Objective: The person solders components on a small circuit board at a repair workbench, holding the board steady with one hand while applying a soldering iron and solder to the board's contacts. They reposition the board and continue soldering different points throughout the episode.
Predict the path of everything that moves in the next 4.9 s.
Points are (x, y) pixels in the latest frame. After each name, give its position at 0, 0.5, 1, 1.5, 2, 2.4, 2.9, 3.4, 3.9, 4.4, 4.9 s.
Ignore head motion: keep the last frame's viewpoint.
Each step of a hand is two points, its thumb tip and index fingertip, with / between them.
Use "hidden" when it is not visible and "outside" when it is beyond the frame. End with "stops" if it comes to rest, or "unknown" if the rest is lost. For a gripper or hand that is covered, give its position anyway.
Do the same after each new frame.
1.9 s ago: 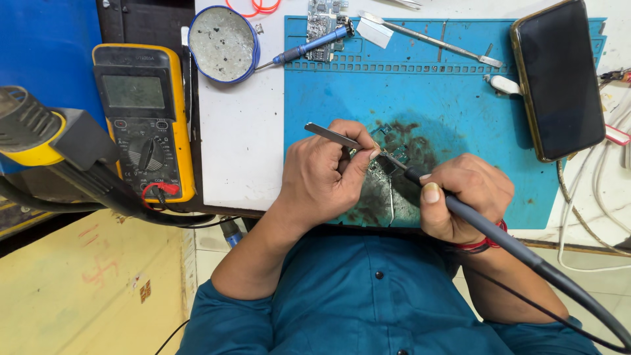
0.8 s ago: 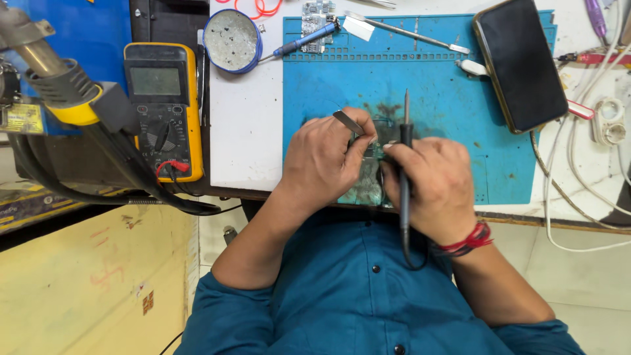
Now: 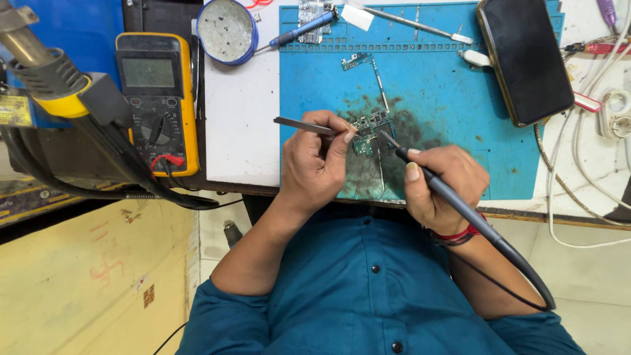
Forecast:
grey soldering iron: (441, 188) (434, 195) (432, 195) (432, 195) (433, 195) (434, 195) (434, 195) (450, 178) (443, 183) stops
metal tweezers: (319, 129) (330, 132) stops
right hand: (412, 161)/(418, 156) (400, 166)/(408, 163) (401, 168)/(409, 165) (401, 168)/(408, 165) (402, 166)/(407, 163) (402, 166)/(408, 164) (402, 166)/(408, 164) (416, 165)/(430, 147) (412, 160)/(421, 162) stops

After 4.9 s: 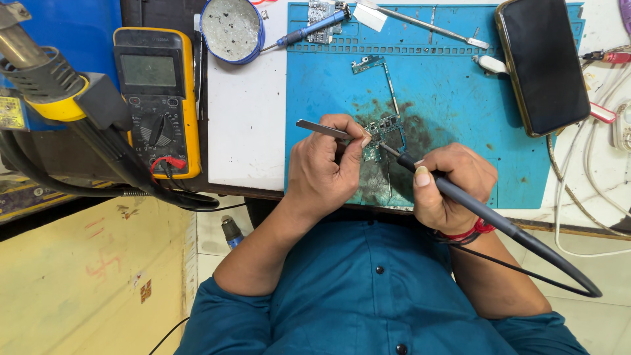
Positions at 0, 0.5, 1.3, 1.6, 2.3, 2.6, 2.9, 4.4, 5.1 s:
grey soldering iron: (450, 189) (448, 189) (446, 190) (445, 191) (446, 192) (446, 191) (446, 191) (450, 190) (552, 80)
black smartphone: (543, 65) (543, 65) (543, 65) (543, 65) (543, 65) (543, 65) (543, 65) (543, 65) (543, 33)
right hand: (418, 165)/(426, 166) (418, 164)/(427, 167) (417, 164)/(426, 167) (415, 165)/(425, 168) (418, 165)/(427, 169) (416, 164)/(425, 167) (416, 165)/(425, 168) (420, 161)/(425, 162) (519, 82)/(589, 39)

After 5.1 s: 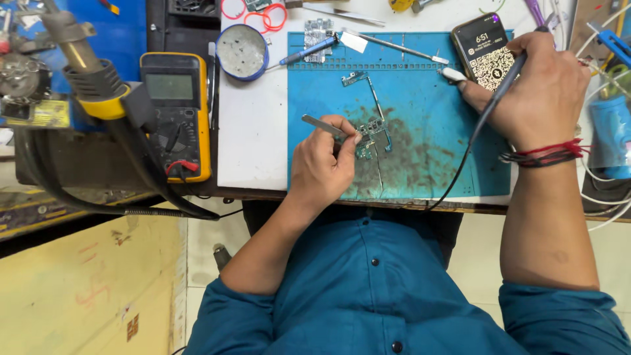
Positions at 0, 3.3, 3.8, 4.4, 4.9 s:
grey soldering iron: (500, 91) (392, 67) (446, 161) (428, 180) (425, 181)
metal tweezers: (334, 131) (279, 139) (316, 138) (326, 139) (325, 139)
left hand: (356, 136)/(349, 130) (300, 134)/(289, 129) (343, 138)/(334, 132) (351, 138)/(343, 134) (350, 138)/(343, 133)
right hand: (475, 94)/(521, 58) (369, 23)/(385, 12) (424, 145)/(428, 130) (401, 157)/(404, 159) (396, 158)/(402, 163)

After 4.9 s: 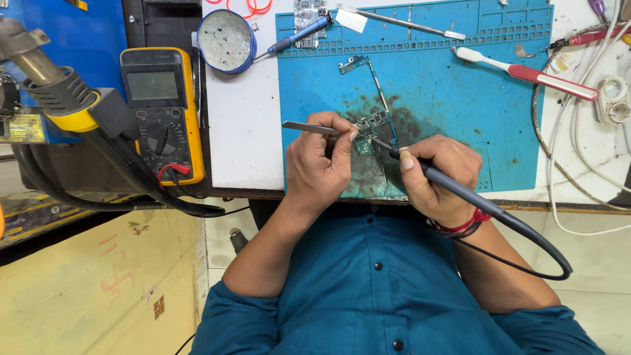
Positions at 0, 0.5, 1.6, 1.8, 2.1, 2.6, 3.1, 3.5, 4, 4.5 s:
right hand: (403, 150)/(411, 156) (402, 151)/(411, 156) (407, 150)/(415, 149) (403, 149)/(424, 135) (407, 154)/(414, 155) (402, 153)/(411, 154) (402, 154)/(409, 155) stops

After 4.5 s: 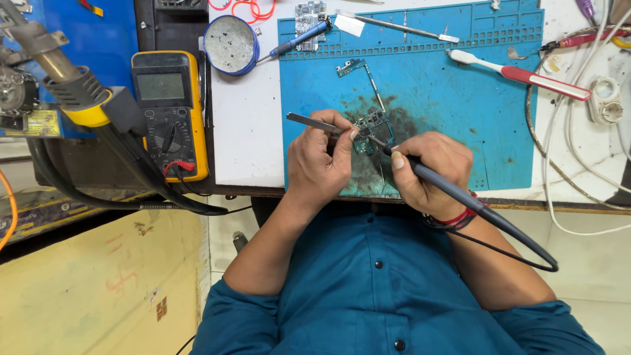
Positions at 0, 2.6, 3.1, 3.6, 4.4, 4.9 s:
grey soldering iron: (429, 176) hidden hidden hidden (444, 174) (435, 177)
metal tweezers: (326, 127) (261, 136) (260, 137) (266, 138) (337, 96) (337, 96)
left hand: (355, 128)/(345, 125) (297, 124)/(293, 118) (289, 126)/(287, 118) (294, 128)/(289, 120) (330, 53)/(311, 18) (351, 31)/outside

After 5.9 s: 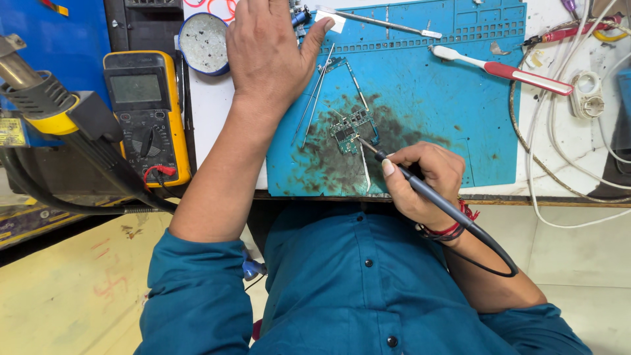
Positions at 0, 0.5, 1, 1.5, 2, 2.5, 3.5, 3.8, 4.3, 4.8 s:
grey soldering iron: (417, 184) (418, 185) (417, 186) (416, 187) (415, 188) (413, 188) (440, 174) (439, 163) (431, 166) (428, 166)
small green circuit board: (348, 130) (348, 130) (348, 130) (348, 130) (348, 132) (348, 132) (353, 120) stops
left hand: (329, 24)/outside outside/(289, 8) (323, 1)/(282, 12) (333, 59)/(309, 34) (349, 122)/(325, 71) (351, 122)/(325, 71) (359, 159)/(356, 91) (356, 145)/(353, 88) (356, 147)/(351, 91) (353, 150)/(350, 95)
right hand: (386, 160)/(396, 161) (388, 161)/(396, 161) (388, 162)/(396, 161) (388, 163)/(396, 163) (385, 165)/(394, 163) (384, 166)/(393, 165) (409, 152)/(419, 139) (405, 139)/(409, 140) (398, 141)/(402, 143) (394, 141)/(398, 145)

